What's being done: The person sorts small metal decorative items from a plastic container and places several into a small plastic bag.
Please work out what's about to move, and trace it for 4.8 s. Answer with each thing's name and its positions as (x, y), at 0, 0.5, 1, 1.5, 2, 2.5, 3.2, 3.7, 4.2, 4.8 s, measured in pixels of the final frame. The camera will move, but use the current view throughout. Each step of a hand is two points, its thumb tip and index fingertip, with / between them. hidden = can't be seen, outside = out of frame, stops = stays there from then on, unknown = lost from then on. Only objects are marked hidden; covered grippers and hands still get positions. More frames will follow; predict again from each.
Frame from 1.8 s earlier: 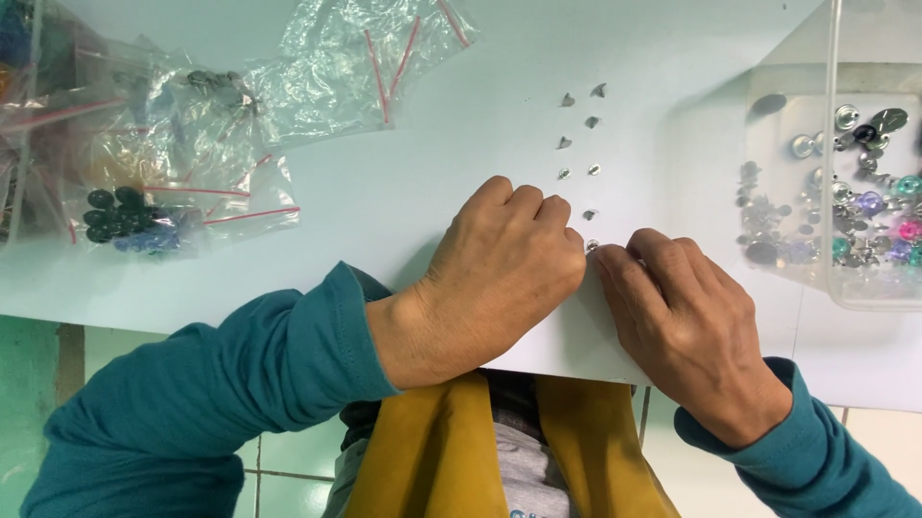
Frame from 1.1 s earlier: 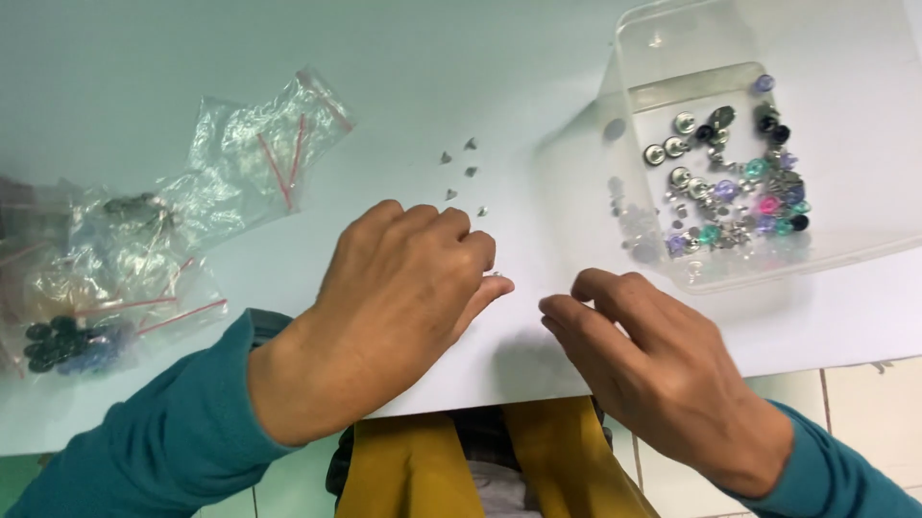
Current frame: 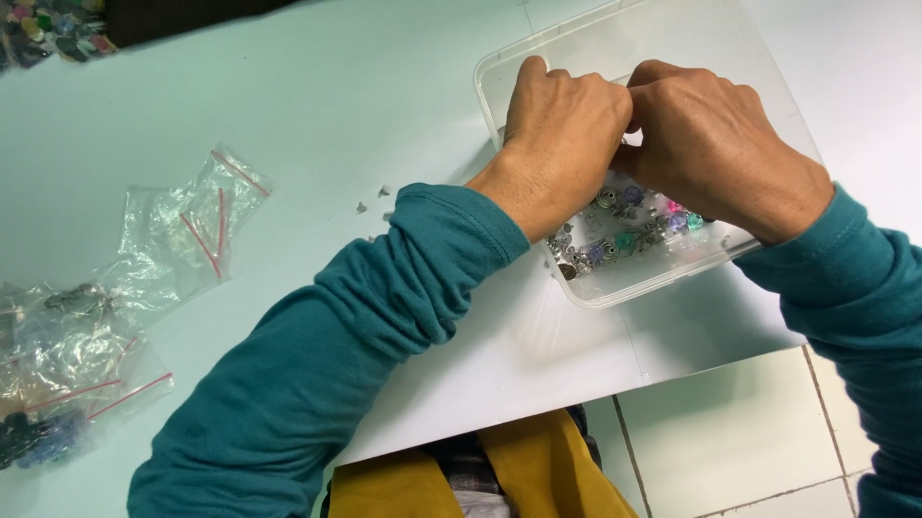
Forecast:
left hand: (584, 138)/(597, 148) (592, 128)/(613, 128) unknown
right hand: (612, 152)/(625, 141) (615, 149)/(635, 135) (613, 92)/(629, 99) (369, 164)/(372, 170) (374, 170)/(379, 172) (360, 156)/(374, 163) (354, 181)/(368, 165) (352, 181)/(363, 162) (337, 231)/(306, 216) (702, 122)/(679, 128)

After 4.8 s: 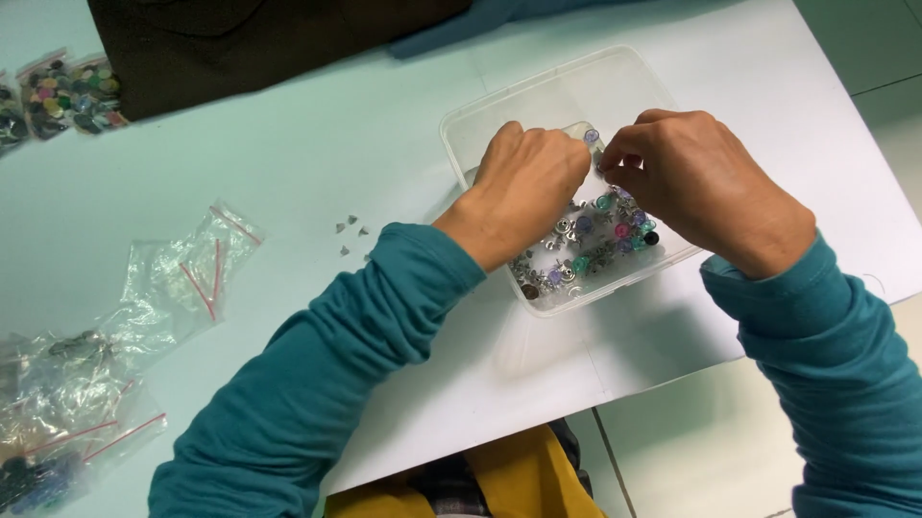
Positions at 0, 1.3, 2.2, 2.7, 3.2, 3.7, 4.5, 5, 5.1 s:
small clear zip bag with red seal: (212, 246) (212, 246) (212, 246) (212, 246) (212, 246) (212, 246) (229, 239) (188, 215) (188, 212)
small silver metal stud: hidden hidden hidden hidden (535, 202) (320, 220) (329, 208) (333, 202) (334, 201)
small silver metal stud: hidden hidden (357, 207) (317, 229) hidden hidden hidden hidden hidden
left hand: (529, 177)/(553, 195) (559, 157)/(567, 176) (334, 213)/(328, 216) (299, 233)/(299, 236) (310, 214)/(307, 223) (310, 212)/(316, 225) (221, 275)/(188, 254) (226, 278)/(187, 264) (214, 278)/(162, 255)
right hand: (620, 169)/(604, 174) (591, 182)/(619, 193) (555, 217)/(547, 197) (545, 216)/(542, 196) (533, 210)/(532, 201) (323, 228)/(318, 231) (232, 220)/(238, 210) (196, 202)/(200, 207) (201, 198)/(200, 202)

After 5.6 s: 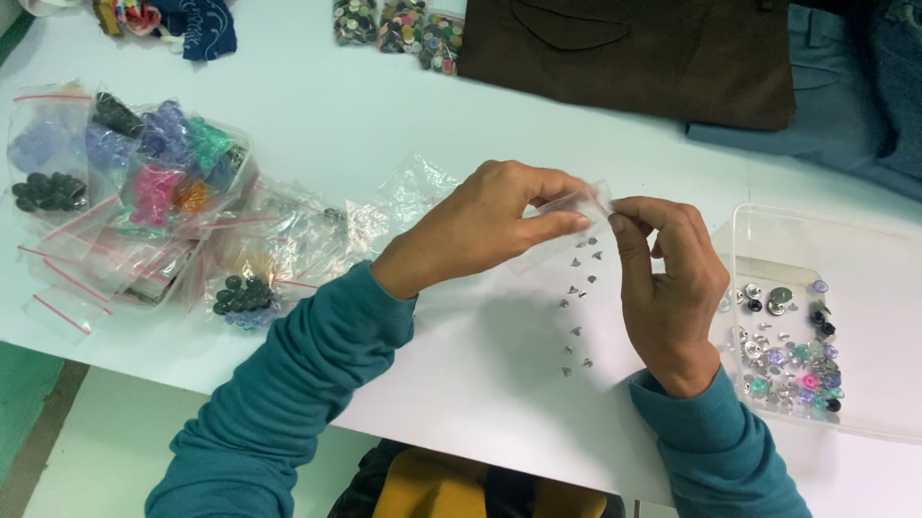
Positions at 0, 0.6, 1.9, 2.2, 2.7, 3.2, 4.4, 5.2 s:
small clear zip bag with red seal: (562, 230) (559, 234) (540, 237) (537, 231) (539, 211) (533, 210) (542, 228) (539, 225)
left hand: (589, 226)/(594, 193) (564, 249)/(561, 238) (570, 293)/(585, 219) (568, 284)/(582, 219) (565, 268)/(576, 199) (566, 270)/(572, 193) (568, 281)/(576, 209) (567, 277)/(572, 205)
right hand: (624, 213)/(620, 214) (563, 261)/(577, 240) (584, 256)/(570, 259) (585, 259)/(567, 258) (612, 238)/(607, 218) (613, 215)/(606, 204) (597, 220)/(597, 218) (596, 220)/(598, 218)

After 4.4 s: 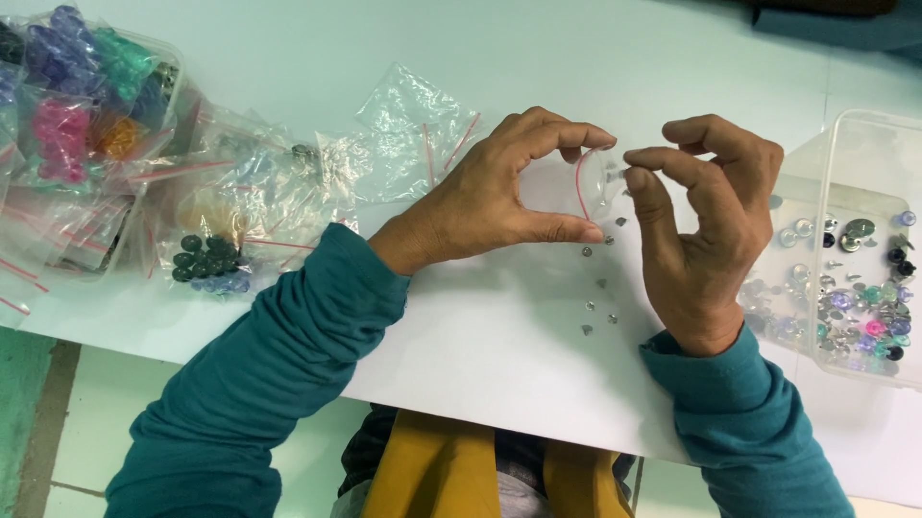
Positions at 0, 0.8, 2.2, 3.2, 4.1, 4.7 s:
small clear zip bag with red seal: (565, 184) (560, 179) (559, 170) (547, 145) (572, 187) (562, 170)
left hand: (596, 244)/(610, 145) (594, 238)/(605, 139) (598, 227)/(599, 120) (590, 188)/(574, 86) (607, 241)/(609, 143) (601, 216)/(597, 119)
right hand: (639, 160)/(639, 157) (632, 154)/(635, 151) (633, 164)/(635, 153) (638, 178)/(647, 169) (655, 157)/(656, 154) (620, 176)/(617, 164)

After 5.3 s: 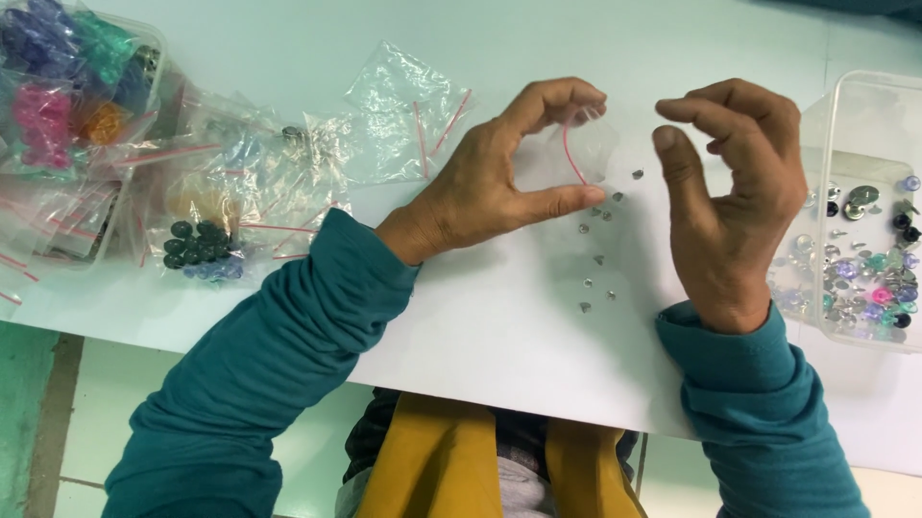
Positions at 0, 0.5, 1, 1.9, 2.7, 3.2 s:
small clear zip bag with red seal: (559, 152) (547, 127) (566, 172) (552, 128) (565, 164) (538, 112)
small silver metal stud: (592, 179) (592, 179) (594, 177) (597, 174) (612, 156) hidden
small silver metal stud: (637, 174) (631, 168) (631, 147) hidden hidden hidden
left hand: (599, 202)/(594, 101) (588, 171)/(578, 70) (601, 226)/(606, 117) (590, 168)/(585, 75) (604, 209)/(607, 116) (585, 151)/(569, 54)
right hand: (664, 128)/(667, 111) (637, 175)/(643, 161) (630, 145)/(644, 137) (612, 174)/(609, 161) (622, 154)/(631, 144) (617, 190)/(628, 181)

